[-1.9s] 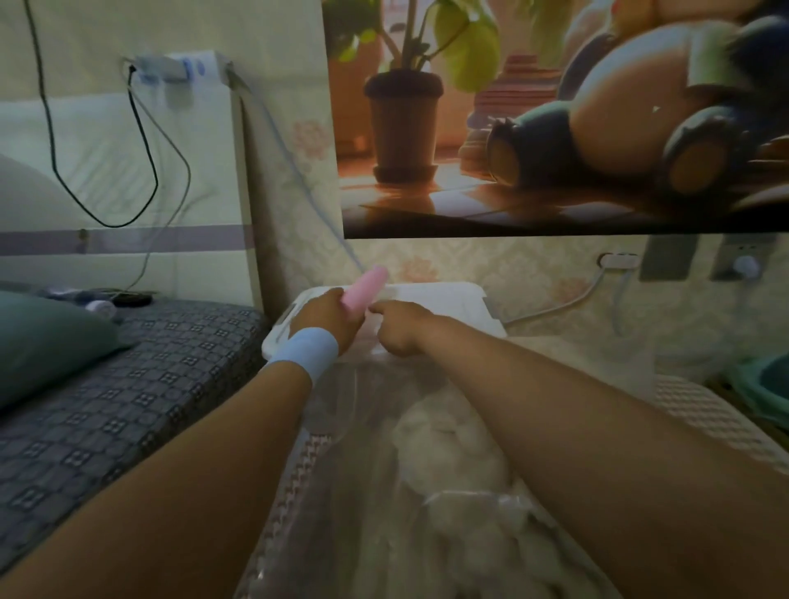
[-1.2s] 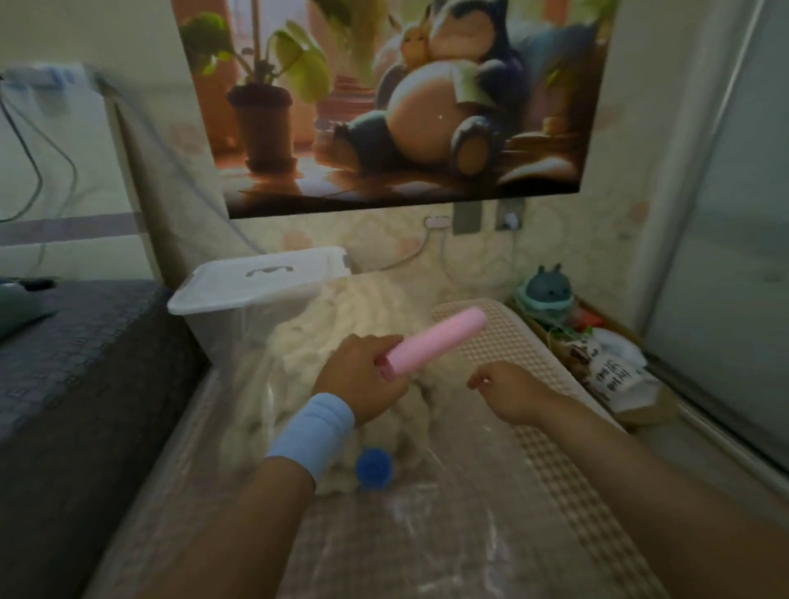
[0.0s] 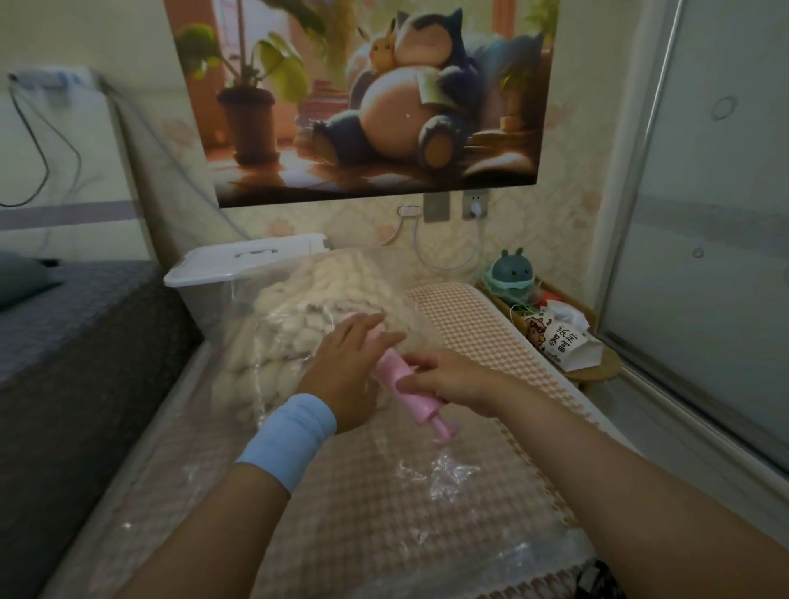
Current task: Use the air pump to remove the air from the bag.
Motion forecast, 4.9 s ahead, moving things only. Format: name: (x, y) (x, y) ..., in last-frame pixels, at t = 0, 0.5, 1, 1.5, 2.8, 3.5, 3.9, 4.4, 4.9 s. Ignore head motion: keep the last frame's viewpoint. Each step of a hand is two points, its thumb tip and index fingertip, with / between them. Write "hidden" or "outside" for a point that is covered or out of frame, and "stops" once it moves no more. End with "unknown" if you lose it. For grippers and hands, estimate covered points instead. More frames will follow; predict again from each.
pink hand air pump: (407, 384) (380, 478) (371, 486) stops
blue valve cap: (344, 400) (344, 400) (338, 400) (343, 406) (347, 404) (346, 401) (342, 400) (494, 390) (509, 407)
left hand: (371, 388)/(398, 335) (345, 492)/(358, 453) (334, 414)/(335, 388) (344, 430)/(335, 382) (331, 403)/(333, 384) (332, 394)/(335, 387) (338, 384)/(335, 391) (482, 397)/(474, 377) (446, 398)/(453, 392)
right hand: (397, 382)/(392, 359) (384, 477)/(370, 456) (329, 400)/(339, 382) (345, 405)/(343, 394) (350, 412)/(336, 395) (348, 407)/(339, 401) (339, 394)/(326, 363) (485, 391)/(482, 362) (472, 393)/(462, 390)

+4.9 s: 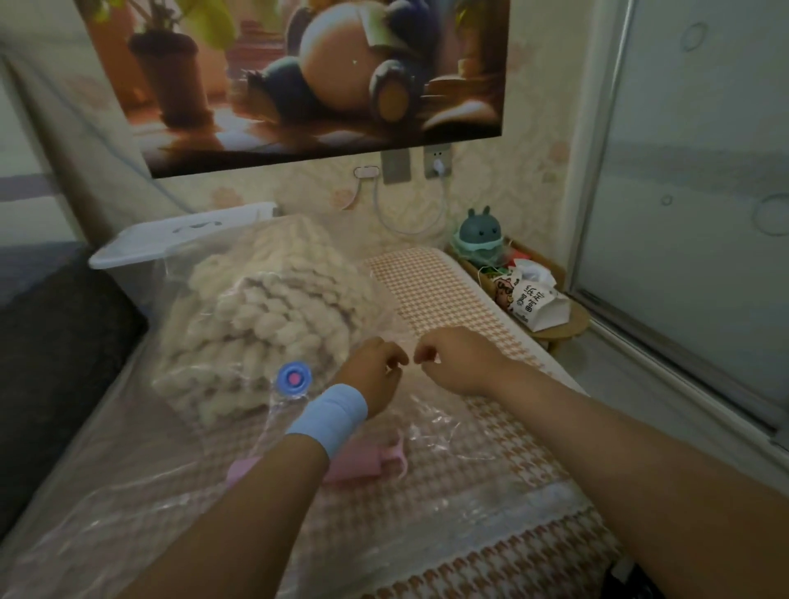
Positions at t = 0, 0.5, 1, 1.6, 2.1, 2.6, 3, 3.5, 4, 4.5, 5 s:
pink hand air pump: (339, 464) (310, 439) (270, 328) (340, 344) (339, 306) (345, 290) (348, 293) (345, 293) (342, 294) (338, 296) (313, 337)
blue valve cap: (464, 372) (479, 388) stops
clear vacuum bag with cream knit blanket: (269, 364) (269, 364) (269, 364) (274, 364) (260, 360) (257, 357) (256, 358) (255, 358) (249, 359) (251, 357) (258, 369)
left hand: (397, 369)/(405, 361) (303, 456)/(314, 414) (266, 363)/(261, 337) (285, 385)/(275, 389) (273, 363)/(272, 360) (278, 348)/(273, 356) (277, 350)/(279, 357) (279, 354)/(280, 356) (276, 354)/(277, 357) (278, 351)/(278, 357) (261, 439)/(234, 358)
right hand: (423, 361)/(414, 358) (325, 442)/(320, 414) (267, 349)/(296, 330) (319, 339)/(329, 341) (323, 297)/(329, 304) (321, 299)/(337, 284) (326, 323)/(324, 300) (305, 317)/(329, 296) (296, 311)/(327, 303) (283, 323)/(308, 320) (282, 384)/(294, 373)

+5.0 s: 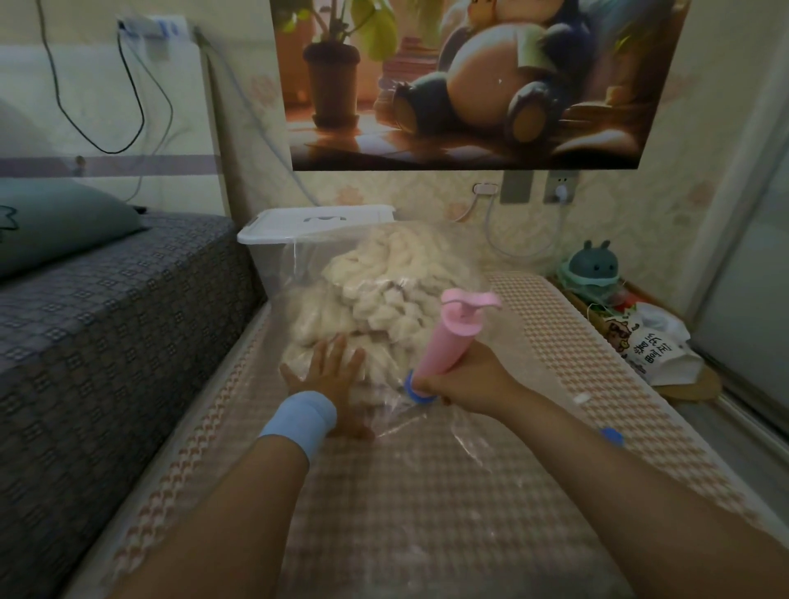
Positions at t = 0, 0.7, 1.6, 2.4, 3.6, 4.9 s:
pink hand air pump: (449, 345) (436, 342) (435, 341) (441, 344) (443, 341) (429, 345)
left hand: (380, 433)/(360, 349) (458, 347)/(449, 318) (458, 357)/(452, 331) (462, 368)/(459, 335) (460, 365)/(457, 336) (454, 361)/(449, 341)
right hand: (417, 385)/(429, 377) (465, 294)/(453, 245) (441, 292)/(431, 280) (453, 270)/(438, 251) (455, 255)/(442, 241) (432, 310)/(421, 304)

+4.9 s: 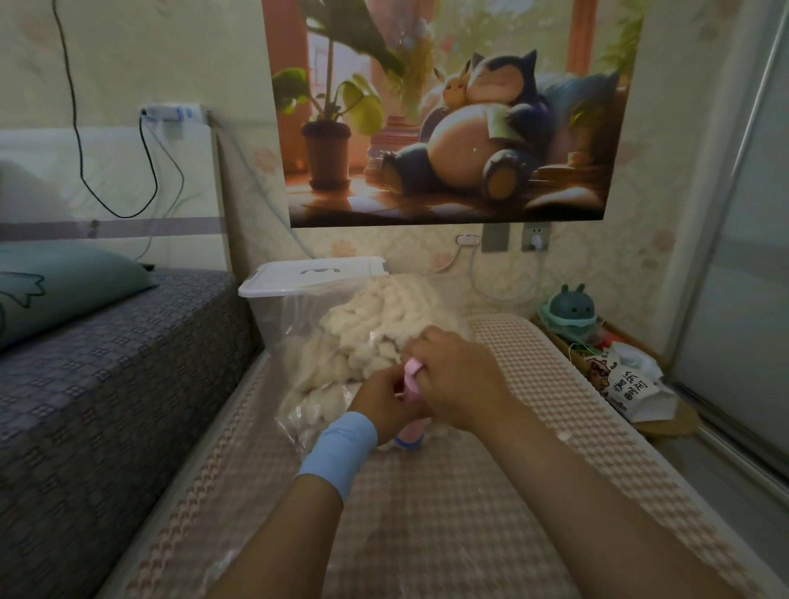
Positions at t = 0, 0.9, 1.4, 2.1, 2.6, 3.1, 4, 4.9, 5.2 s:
pink hand air pump: (413, 392) (413, 388) (408, 384) (377, 377) (379, 376) (384, 377) (395, 376) (391, 384) (386, 377)
left hand: (437, 405)/(431, 387) (435, 406)/(428, 387) (418, 382)/(416, 348) (326, 267)/(318, 271) (330, 274)/(339, 273) (359, 288)/(369, 278) (381, 323)/(395, 320) (391, 346)/(385, 352) (344, 262)/(341, 259)
right hand: (413, 361)/(405, 355) (412, 339)/(406, 338) (404, 381)/(401, 311) (369, 397)/(371, 355) (365, 394)/(373, 365) (374, 392)/(381, 365) (374, 388)/(385, 362) (366, 396)/(377, 359) (374, 397)/(381, 366)

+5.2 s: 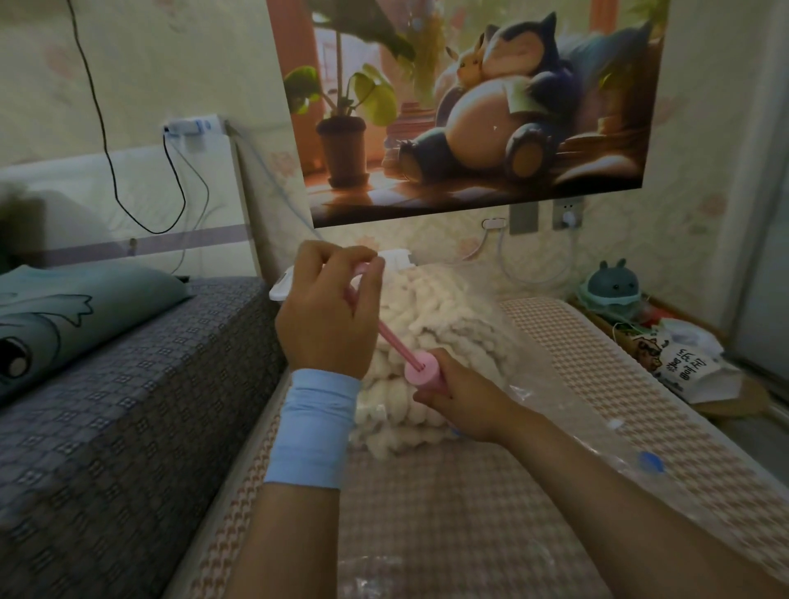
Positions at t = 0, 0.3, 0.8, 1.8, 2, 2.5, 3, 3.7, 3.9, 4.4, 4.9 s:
left hand: (372, 257)/(369, 254) (420, 338)/(425, 340) (428, 343)/(434, 342) (412, 312)/(419, 303) (421, 321)/(429, 311) (419, 317)/(426, 305) (423, 327)/(430, 313) (373, 243)/(376, 223) (412, 310)/(420, 295) (405, 296)/(412, 277) (389, 273)/(392, 253)

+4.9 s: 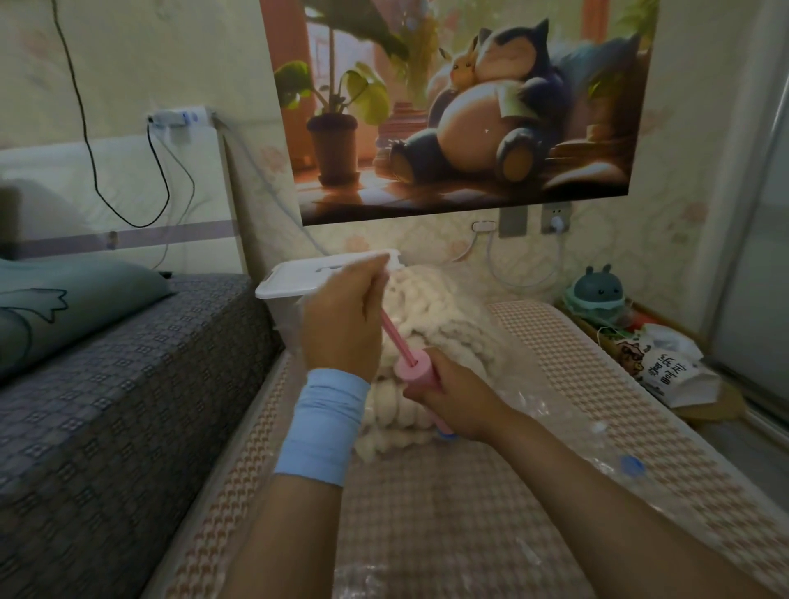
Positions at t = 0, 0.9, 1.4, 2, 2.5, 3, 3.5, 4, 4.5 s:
pink hand air pump: (415, 371) (426, 372) (447, 374) (473, 372) (476, 375) (475, 374) (477, 372) (466, 375) (466, 377)
left hand: (379, 274)/(382, 254) (393, 268)/(392, 251) (442, 365)/(425, 307) (484, 389)/(481, 348) (485, 393)/(478, 356) (485, 393)/(476, 357) (490, 394)/(479, 361) (484, 400)/(472, 359) (483, 404)/(475, 362)
right hand: (404, 390)/(408, 362) (410, 388)/(412, 360) (428, 363)/(445, 309) (525, 241)/(526, 244) (513, 258)/(496, 238) (524, 234)/(507, 215) (528, 239)/(509, 217) (493, 247)/(473, 233) (498, 249)/(481, 238)

